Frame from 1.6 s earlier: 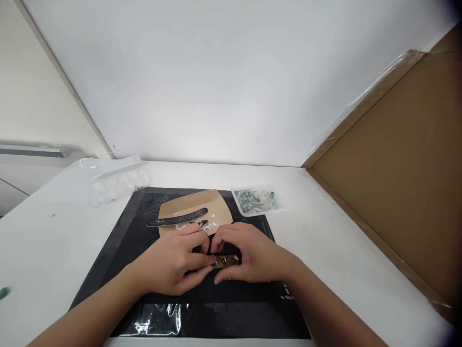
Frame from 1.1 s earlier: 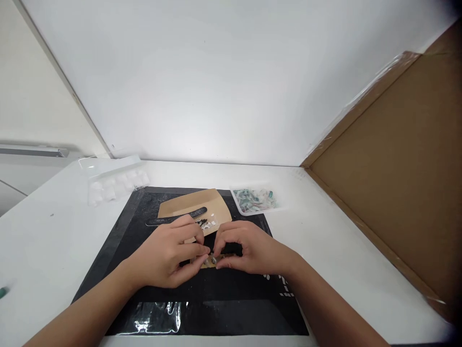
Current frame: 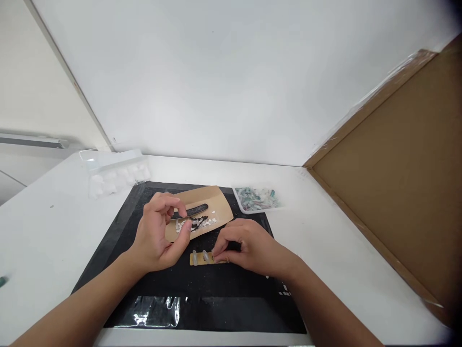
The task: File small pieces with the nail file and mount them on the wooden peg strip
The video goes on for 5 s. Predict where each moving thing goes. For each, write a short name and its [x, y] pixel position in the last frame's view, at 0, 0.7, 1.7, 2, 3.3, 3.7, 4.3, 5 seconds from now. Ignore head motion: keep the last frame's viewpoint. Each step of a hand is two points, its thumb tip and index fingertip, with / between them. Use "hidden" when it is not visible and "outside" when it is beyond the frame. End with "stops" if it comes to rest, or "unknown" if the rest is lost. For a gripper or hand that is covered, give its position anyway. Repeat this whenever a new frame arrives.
left hand: [187, 223]/[183, 204] [187, 219]/[180, 201] [188, 214]/[187, 219] [186, 211]/[187, 216] [190, 215]/[190, 217] [190, 215]/[191, 217] [190, 215]/[191, 216] [193, 219]/[195, 214]
right hand: [215, 260]/[217, 259] [217, 260]/[220, 262] [261, 193]/[250, 185] [278, 199]/[263, 176] [258, 197]/[255, 191] [259, 194]/[257, 188] [259, 195]/[256, 190] [245, 200]/[238, 201]

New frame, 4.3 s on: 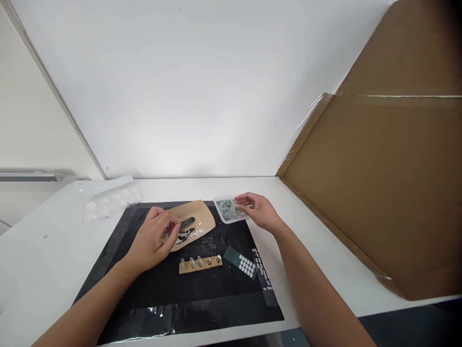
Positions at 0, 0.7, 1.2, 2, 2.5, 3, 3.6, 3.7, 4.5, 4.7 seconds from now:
black curved nail file: [180, 225] [180, 225] [180, 225] [179, 227] [173, 218] [152, 206] [167, 212] [168, 213] [174, 214] [175, 213]
left hand: [178, 227]/[179, 227] [182, 231]/[183, 228] [182, 233]/[183, 226] [180, 232]/[181, 226] [176, 222]/[175, 223] [161, 206]/[158, 204] [174, 213]/[180, 219] [175, 215]/[181, 225] [178, 219]/[179, 233] [179, 219]/[180, 235]
right hand: [237, 204]/[234, 200] [223, 209]/[218, 211] [202, 229]/[204, 234] [203, 231]/[204, 236] [204, 227]/[206, 231] [202, 227]/[204, 230] [201, 231]/[203, 234] stops

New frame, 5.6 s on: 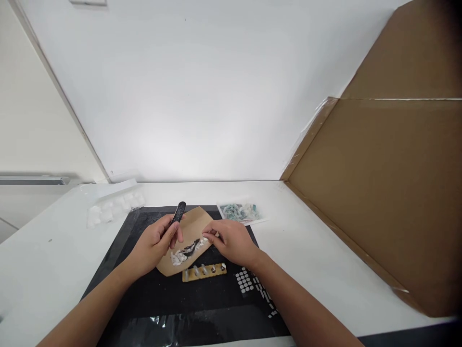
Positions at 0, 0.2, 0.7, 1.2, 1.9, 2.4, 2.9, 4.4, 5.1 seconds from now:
black curved nail file: [175, 221] [174, 219] [173, 220] [177, 227] [175, 237] [179, 227] [180, 224] [189, 229] [188, 230]
brown paper tray: [185, 241] [185, 240] [185, 242] [186, 243] [189, 238] [190, 227] stops
left hand: [180, 223]/[180, 237] [178, 222]/[180, 233] [177, 223]/[182, 223] [180, 228]/[188, 218] [180, 277]/[181, 265] [181, 246]/[191, 238] [183, 229]/[182, 240] [190, 236]/[186, 260] [187, 236]/[181, 257]
right hand: [205, 234]/[206, 236] [205, 236]/[208, 238] [207, 232]/[209, 234] [200, 241]/[202, 242] [205, 238]/[207, 239] [206, 237]/[208, 238] [204, 230]/[204, 231] [197, 222]/[202, 233] [197, 223]/[202, 235]

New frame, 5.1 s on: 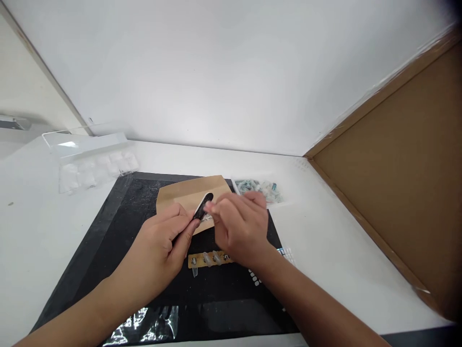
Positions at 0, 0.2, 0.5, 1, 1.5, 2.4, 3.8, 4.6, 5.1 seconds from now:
black curved nail file: [198, 214] [195, 214] [198, 212] [198, 212] [179, 195] [186, 198] [168, 209] stops
clear artificial nail tip: [205, 208] [198, 216] [205, 206] [201, 214] [221, 200] [217, 209] [226, 236] [231, 246] [231, 250]
left hand: [195, 222]/[186, 248] [195, 221]/[185, 247] [195, 221]/[185, 248] [194, 220]/[192, 238] [179, 201]/[188, 182] [190, 208]/[201, 201] [225, 241]/[225, 235] [228, 246]/[226, 250] [213, 235]/[213, 239]
right hand: [210, 205]/[218, 222] [210, 206]/[216, 222] [209, 205]/[218, 224] [210, 207]/[216, 224] [224, 200]/[224, 201] [223, 208]/[228, 212] [220, 242]/[236, 238] [225, 259]/[230, 240] [231, 264]/[222, 244]

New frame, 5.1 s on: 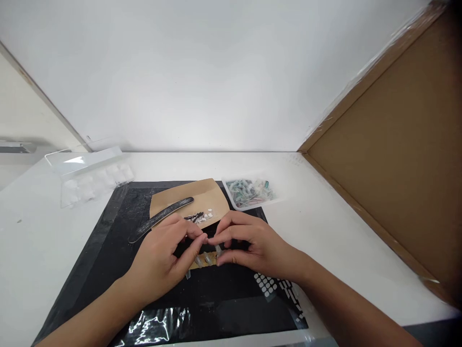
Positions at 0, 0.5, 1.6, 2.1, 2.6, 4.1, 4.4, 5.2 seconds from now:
wooden peg strip: [207, 259] [207, 259] [212, 258] [212, 258] [213, 257] [218, 256] [218, 255] [214, 258]
left hand: [201, 237]/[201, 241] [191, 240]/[209, 231] [208, 271]/[213, 268] [207, 270]/[211, 268] [212, 267]/[219, 264] [218, 261]/[212, 266] [220, 259]/[214, 264] [218, 261]/[220, 262]
right hand: [219, 264]/[209, 246] [222, 275]/[215, 253] [219, 274]/[213, 254] [218, 272]/[214, 254] [219, 273]/[213, 254] [228, 257]/[219, 233] stops

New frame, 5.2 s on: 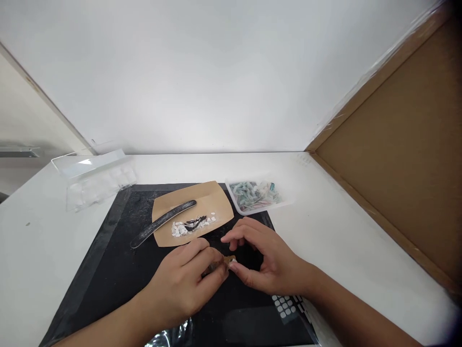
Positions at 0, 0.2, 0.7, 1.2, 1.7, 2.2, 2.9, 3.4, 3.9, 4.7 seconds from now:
black curved nail file: [164, 219] [164, 219] [164, 219] [164, 219] [164, 219] [164, 219] [164, 219] [164, 219] [164, 219] [181, 212]
clear artificial nail tip: hidden hidden [188, 283] [188, 283] [185, 281] [203, 259] [229, 226] [266, 187] hidden hidden
left hand: [221, 268]/[224, 270] [224, 275]/[225, 269] [191, 238]/[204, 233] [178, 279]/[172, 263] [184, 282]/[184, 276] [201, 275]/[210, 270] [208, 239]/[227, 226] [187, 214]/[186, 200] [184, 212]/[182, 205] [187, 214]/[182, 210]
right hand: [234, 265]/[224, 243] [231, 259]/[227, 251] [244, 226]/[227, 222] [238, 234]/[228, 228] [237, 236]/[227, 226] [226, 264]/[219, 238] [232, 227]/[233, 226] [268, 189]/[274, 194] [304, 288]/[305, 290] [224, 210]/[226, 214]

